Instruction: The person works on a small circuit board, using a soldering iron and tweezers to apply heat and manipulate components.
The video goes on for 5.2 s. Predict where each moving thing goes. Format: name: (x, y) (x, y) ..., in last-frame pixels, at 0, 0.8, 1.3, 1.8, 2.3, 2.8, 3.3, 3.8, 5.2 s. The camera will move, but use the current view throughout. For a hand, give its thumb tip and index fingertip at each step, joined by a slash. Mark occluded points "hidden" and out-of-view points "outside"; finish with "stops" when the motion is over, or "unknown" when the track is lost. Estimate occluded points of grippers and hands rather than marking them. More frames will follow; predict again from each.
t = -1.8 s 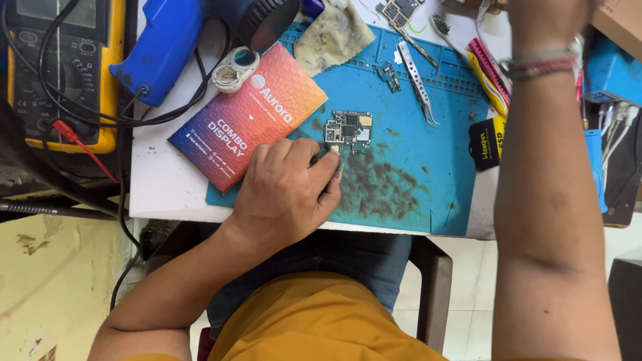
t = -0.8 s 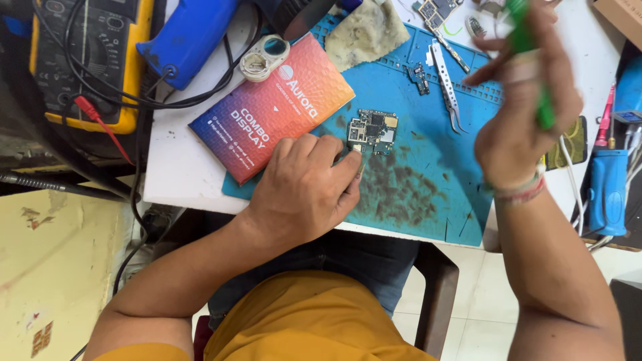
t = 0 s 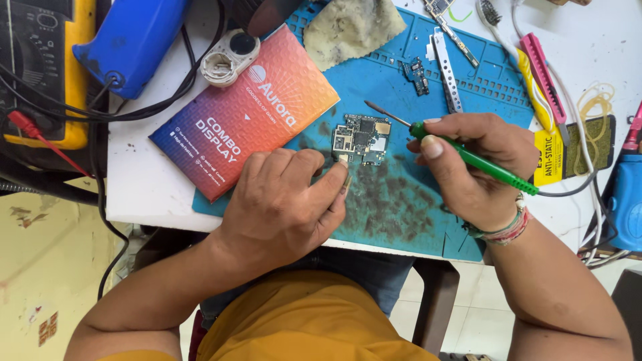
green soldering iron: (453, 150) (448, 182) (440, 180) stops
right hand: (432, 138)/(436, 126) (411, 170)/(422, 166) (404, 170)/(414, 164) (405, 171)/(414, 165) (404, 173)/(412, 168) (403, 174)/(412, 169) (401, 174)/(409, 169) (402, 172)/(411, 166) (403, 169)/(414, 164)

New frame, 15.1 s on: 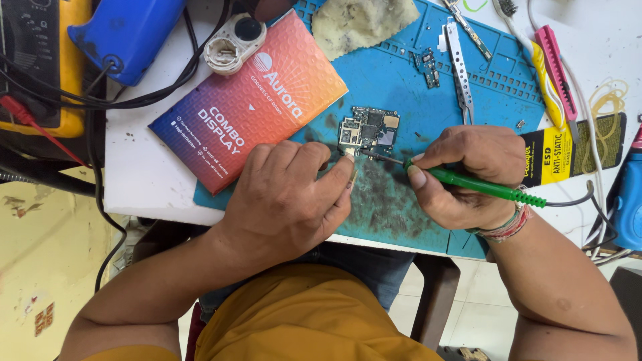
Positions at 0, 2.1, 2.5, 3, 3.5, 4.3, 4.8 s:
green soldering iron: (453, 178) (453, 178) (452, 180) (452, 179) (483, 151) (473, 235) (473, 193)
small phone circuit board: (369, 130) (370, 131) (370, 130) (369, 130) (361, 143) (372, 124) (378, 135)
right hand: (417, 166)/(427, 160) (416, 168)/(426, 162) (416, 168)/(426, 163) (416, 168)/(425, 164) (451, 132)/(462, 134) (460, 211)/(464, 206) (447, 185)/(455, 172)

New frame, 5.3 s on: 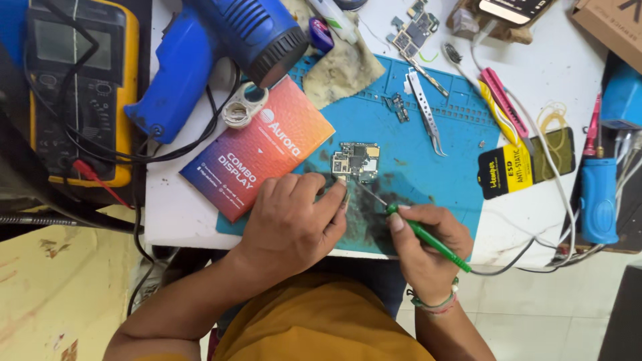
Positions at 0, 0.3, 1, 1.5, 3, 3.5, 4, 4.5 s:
green soldering iron: (416, 229) (406, 234) (404, 230) stops
right hand: (400, 218)/(407, 210) (390, 219)/(397, 213) stops

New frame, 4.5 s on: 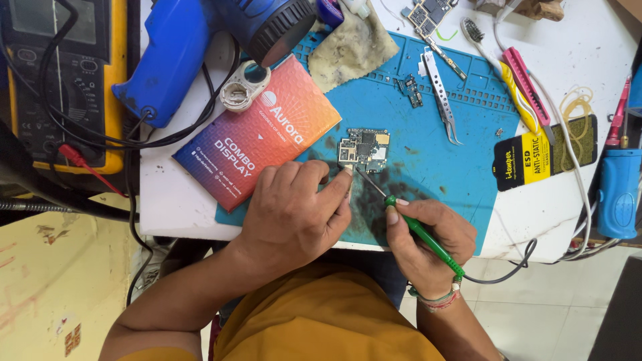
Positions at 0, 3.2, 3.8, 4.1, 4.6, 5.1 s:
curved metal tweezers: (441, 96) (441, 96) (471, 110) (482, 162) (468, 155) (452, 151)
small phone circuit board: (364, 147) (378, 163) (364, 178) (364, 181) (363, 178) (363, 175)
left hand: (346, 201)/(348, 173) (353, 204)/(361, 165) (354, 199)/(355, 161) (364, 210)/(354, 169) (354, 210)/(348, 179) (359, 215)/(352, 184)
right hand: (393, 208)/(402, 204) outside (468, 152)/(475, 120) (471, 171)/(482, 163) (455, 173)/(463, 150) (438, 168)/(447, 152)

